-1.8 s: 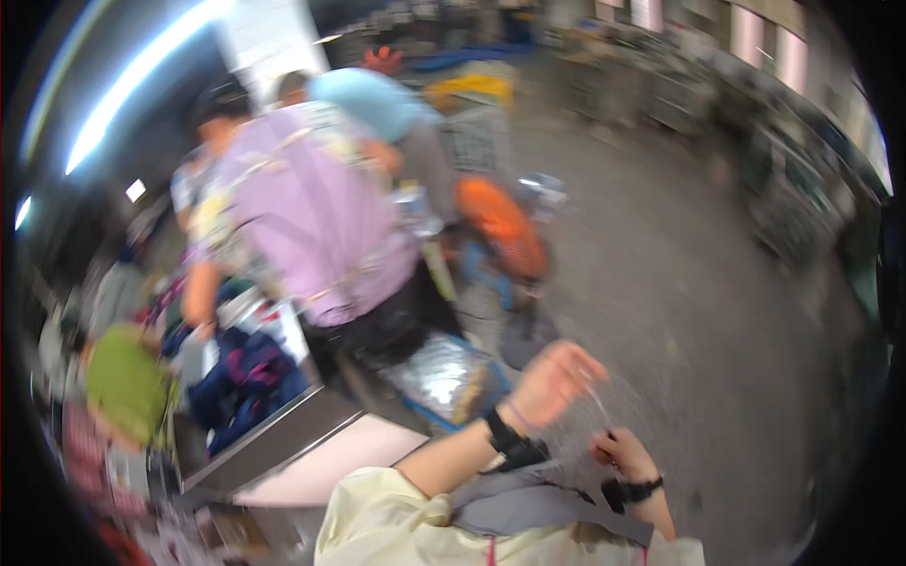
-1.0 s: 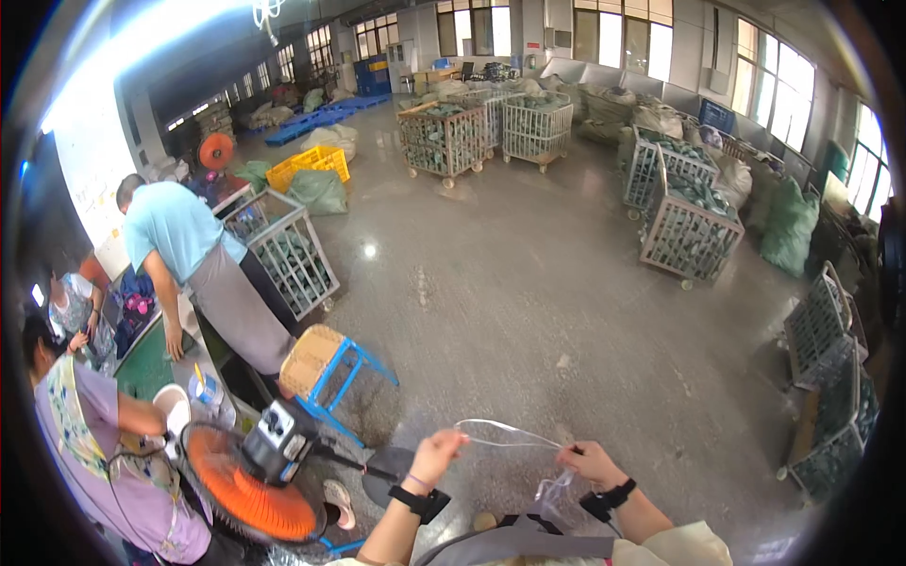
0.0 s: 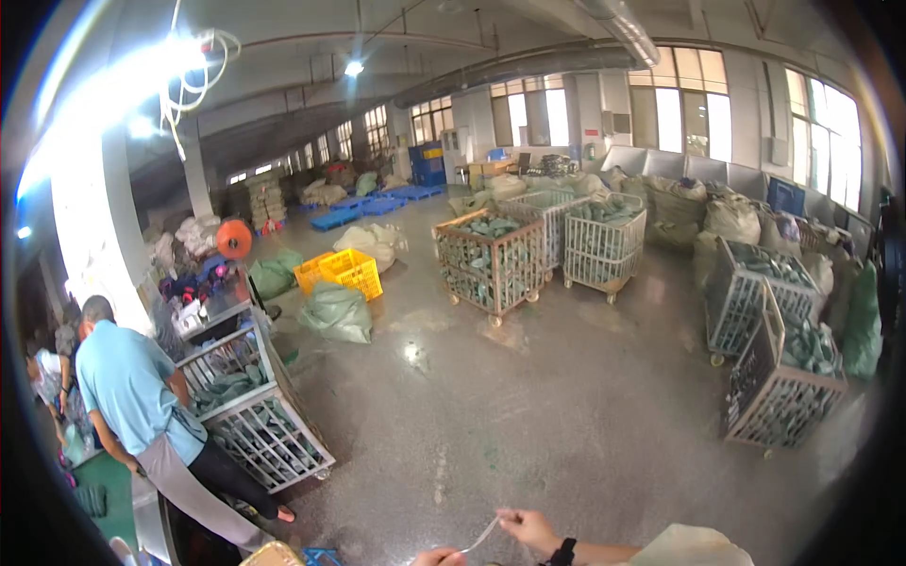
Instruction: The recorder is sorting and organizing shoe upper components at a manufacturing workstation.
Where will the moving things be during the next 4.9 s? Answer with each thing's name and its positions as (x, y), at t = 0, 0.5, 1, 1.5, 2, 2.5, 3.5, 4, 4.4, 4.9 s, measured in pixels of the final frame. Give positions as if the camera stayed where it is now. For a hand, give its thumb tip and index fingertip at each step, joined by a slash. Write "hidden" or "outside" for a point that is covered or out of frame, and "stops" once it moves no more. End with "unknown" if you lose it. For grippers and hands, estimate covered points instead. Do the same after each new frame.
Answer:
white tie strip: (481, 535) (450, 416) (386, 350) (360, 301) (346, 277) hidden hidden (347, 297) (356, 310) (325, 245)
bundle of navy and pink shoe uppers: hidden hidden hidden hidden hidden hidden (325, 272) (325, 272) (336, 291) (314, 223)
left hand: (463, 554)/(468, 564) (442, 406)/(448, 398) (385, 350)/(389, 350) (357, 303)/(358, 305) (341, 269)/(341, 271) (322, 306)/(318, 310) (356, 273)/(358, 274) (346, 292)/(345, 293) (355, 299)/(353, 303) (328, 241)/(325, 244)
right hand: (504, 522)/(498, 518) (454, 409)/(457, 415) (386, 349)/(387, 354) (364, 294)/(366, 295) (349, 284)/(350, 285) (386, 293)/(389, 295) (354, 277)/(354, 281) (354, 268)/(352, 270) (350, 262)/(345, 263) (339, 253)/(335, 253)

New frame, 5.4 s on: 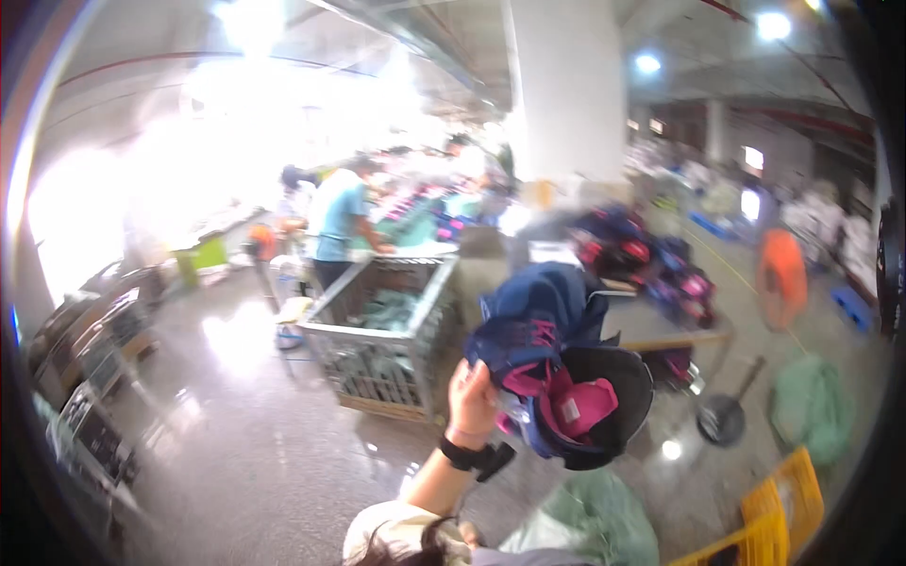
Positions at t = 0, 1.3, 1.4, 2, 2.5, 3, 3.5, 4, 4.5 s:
white tie strip: hidden hidden hidden hidden hidden (501, 265) (541, 271) (497, 278) (530, 291)
bundle of navy and pink shoe uppers: (555, 361) (553, 297) (554, 297) (562, 277) (558, 298) (552, 265) (559, 278) (562, 291) (559, 292)
left hand: (470, 375)/(465, 382) (504, 304)/(509, 306) (519, 313)/(523, 307) (543, 310)/(526, 298) (511, 328)/(498, 318) (539, 275)/(538, 274) (563, 282)/(565, 280) (531, 289)/(530, 290) (560, 292)/(560, 292)
right hand: outside/(579, 557) (573, 386)/(575, 388) (571, 378)/(577, 379) (584, 315)/(603, 306) (614, 336)/(620, 337) (587, 271)/(587, 259) (582, 285)/(582, 276) (593, 288)/(592, 283) (566, 270)/(563, 267)

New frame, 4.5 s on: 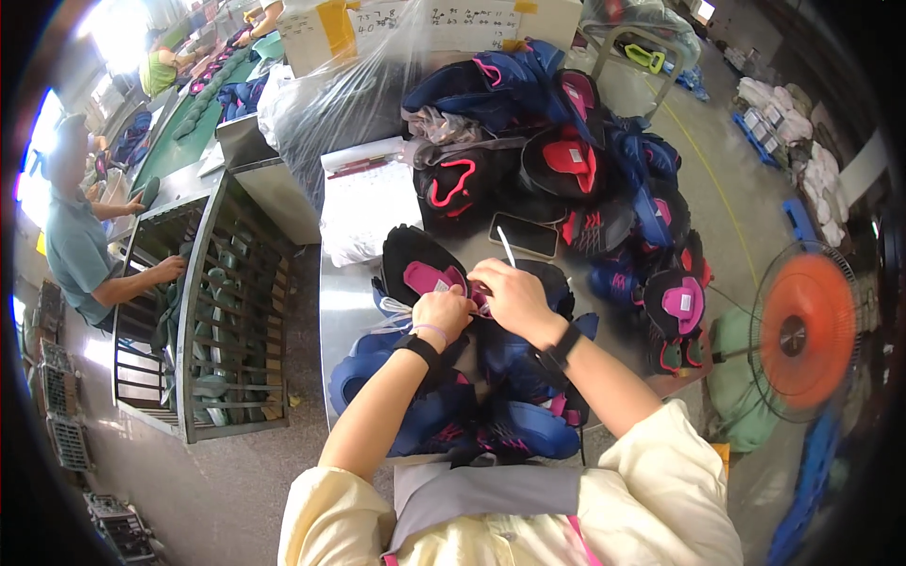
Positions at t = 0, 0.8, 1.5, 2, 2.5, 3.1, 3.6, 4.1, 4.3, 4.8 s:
white tie strip: (398, 311) (500, 315) (414, 274) (380, 253) (358, 282) (232, 279) hidden hidden hidden hidden
bundle of navy and pink shoe uppers: (460, 361) (462, 358) (462, 358) (462, 358) (462, 358) (462, 358) (509, 367) (558, 331) stops
left hand: (469, 320)/(471, 312) (499, 323)/(491, 313) (452, 286)/(455, 301) (409, 282)/(411, 291) (398, 331)/(393, 308) (384, 317)/(385, 321) (493, 431)/(497, 396) (483, 457)/(497, 442) (548, 352)/(543, 306) (569, 316)/(547, 310)
right hand: (488, 296)/(481, 286) (531, 296)/(541, 304) (509, 282)/(503, 269) (591, 244)/(586, 249) (399, 302)/(402, 321) (301, 343)/(312, 346) (543, 444)/(560, 417) (619, 387)/(646, 351) (613, 382)/(644, 355) (602, 390)/(608, 354)

